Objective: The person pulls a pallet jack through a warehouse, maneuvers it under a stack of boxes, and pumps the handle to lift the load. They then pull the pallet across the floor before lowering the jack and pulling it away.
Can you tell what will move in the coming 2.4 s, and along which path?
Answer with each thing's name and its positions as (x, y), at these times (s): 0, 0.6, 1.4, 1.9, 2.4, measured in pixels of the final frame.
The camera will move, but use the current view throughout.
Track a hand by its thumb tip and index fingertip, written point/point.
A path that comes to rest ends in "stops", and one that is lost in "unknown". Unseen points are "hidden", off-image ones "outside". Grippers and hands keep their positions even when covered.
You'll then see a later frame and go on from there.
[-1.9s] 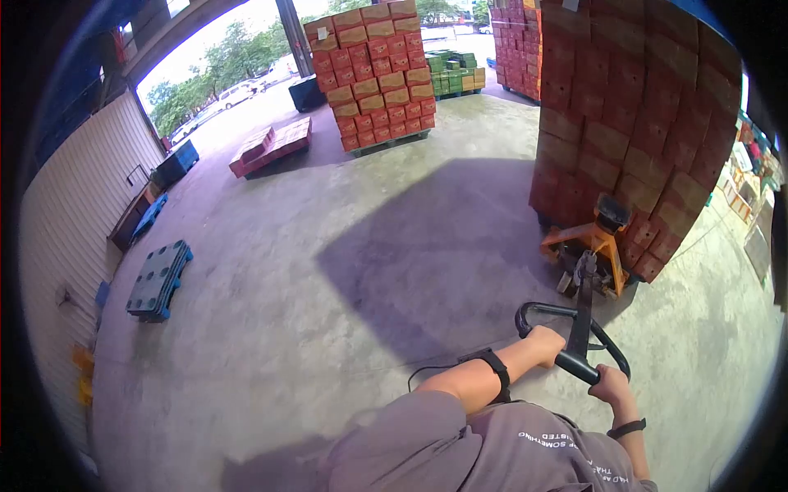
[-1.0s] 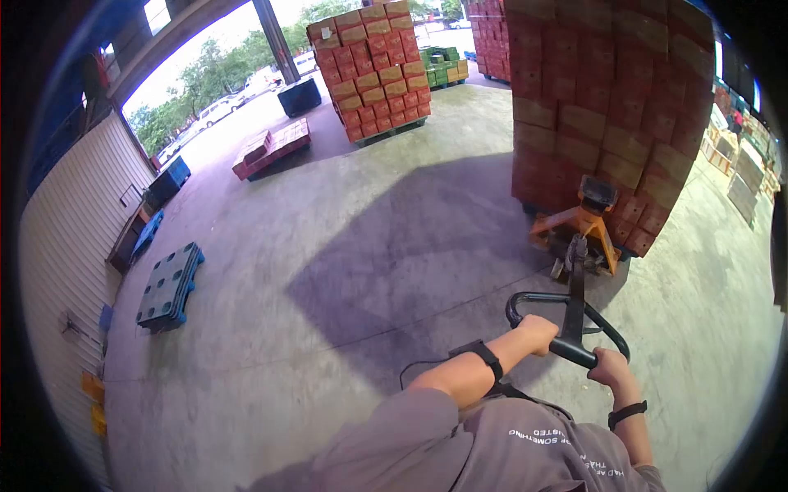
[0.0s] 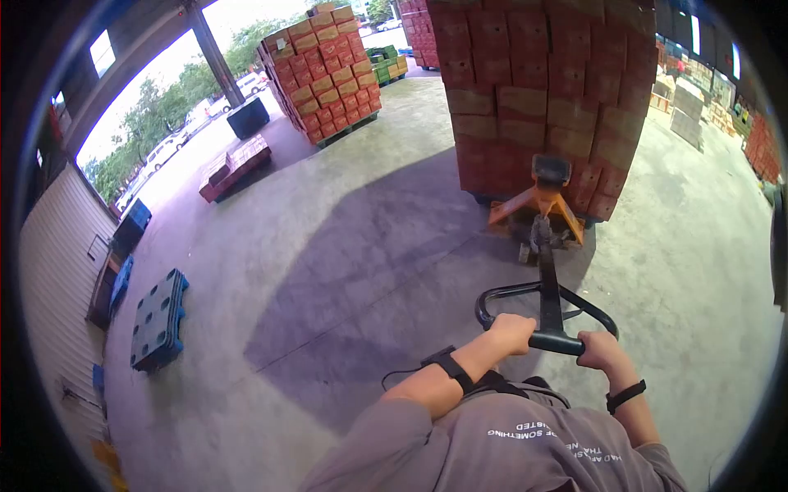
orange pallet jack: (542, 216) (525, 318) outside (403, 429) (353, 437)
pallet stacked with red boxes: (544, 96) (551, 160) (522, 366) (411, 124) (360, 135)
left hand: (521, 343)/(523, 334) (486, 450)/(489, 440) outside (390, 329)/(392, 278) (328, 366)/(310, 324)
right hand: (584, 358)/(584, 348) (552, 469)/(556, 457) outside (692, 389)/(720, 379) (695, 439)/(714, 435)

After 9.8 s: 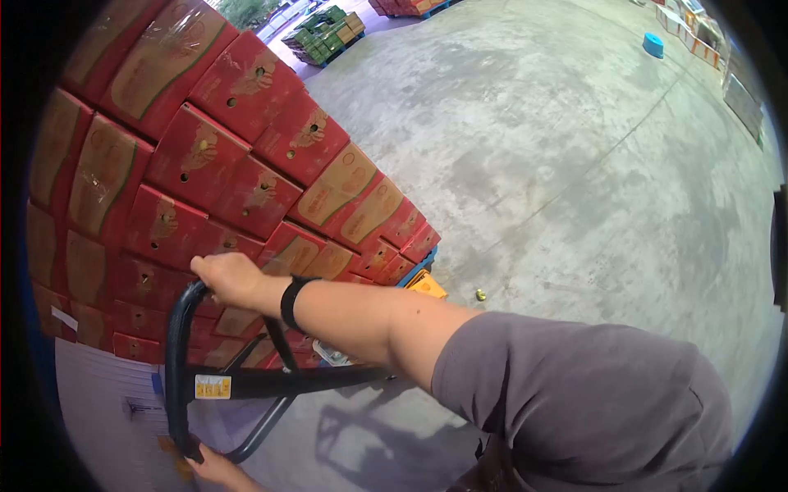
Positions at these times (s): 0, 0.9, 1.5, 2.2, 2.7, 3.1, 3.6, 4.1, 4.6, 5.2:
orange pallet jack: (369, 373) (351, 351) (351, 398) (330, 461) (319, 479) (288, 468) (239, 451) (231, 436) (205, 439) (198, 422)
pallet stacked with red boxes: (215, 191) (193, 182) (176, 214) (174, 280) (201, 328) (221, 337) (230, 364) (225, 357) (157, 315) (157, 315)
left hand: (193, 440)/(185, 442) (194, 424)/(192, 424) (203, 428)/(201, 428) (225, 458)/(223, 459) (243, 471)/(236, 471) (207, 447)/(210, 446) (187, 423)/(190, 421) (184, 420)/(184, 414) stops
right hand: (216, 293)/(207, 275) (228, 318)/(222, 305) (243, 329)/(237, 319) (276, 389)/(274, 386) (307, 429)/(306, 431) (279, 450)/(271, 446) (251, 433)/(244, 427) (237, 417)/(232, 409) (229, 449)/(229, 434) (219, 450)/(225, 434)

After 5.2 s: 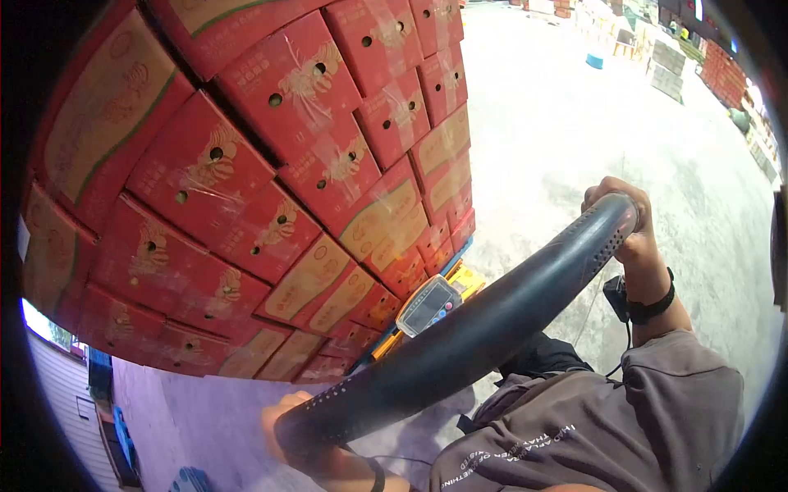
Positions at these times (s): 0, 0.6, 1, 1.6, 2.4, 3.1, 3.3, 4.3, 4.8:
orange pallet jack: (443, 322) (470, 357) (451, 370) (345, 342) (352, 330) (516, 270) (592, 340) (729, 330) (672, 409)
left hand: (303, 417)/(284, 408) (312, 407)/(297, 401) (324, 411)/(296, 398) (275, 404)/(285, 398) (271, 401)/(275, 399) (298, 369)/(266, 348) (137, 385)/(170, 313) unknown
right hand: (606, 241)/(593, 214) (600, 234)/(591, 208) (596, 223)/(589, 197) (586, 188)/(572, 203) (605, 169)/(583, 153) (612, 198)/(547, 149) (553, 218)/(518, 131) (733, 417)/(745, 398) (752, 248)/(711, 285)

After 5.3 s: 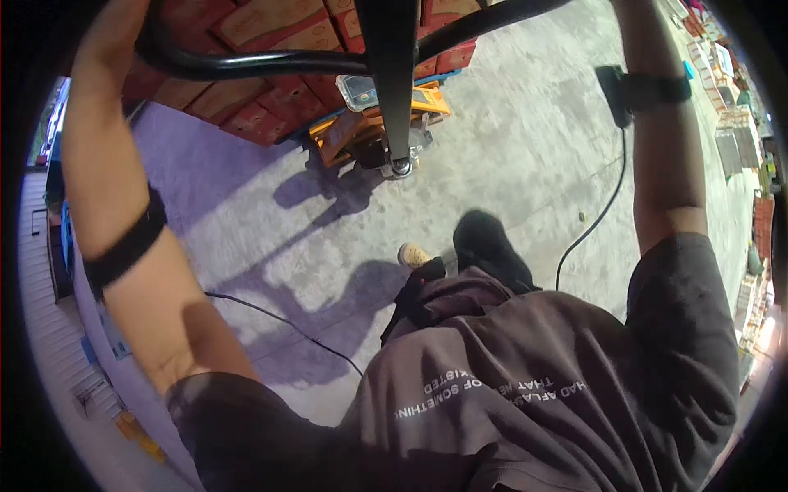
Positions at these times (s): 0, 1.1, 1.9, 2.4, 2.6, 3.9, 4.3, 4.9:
orange pallet jack: (379, 127) (340, 4) (284, 89) (657, 282) (637, 315) (502, 354) (537, 379) (354, 125)

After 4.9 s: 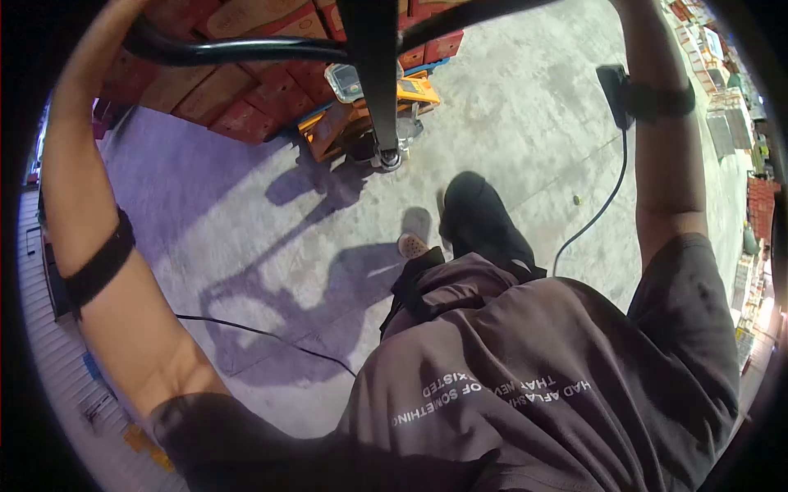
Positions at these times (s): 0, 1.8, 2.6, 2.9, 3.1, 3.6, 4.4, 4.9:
orange pallet jack: (372, 121) hidden (552, 354) (527, 382) (505, 445) outside outside outside

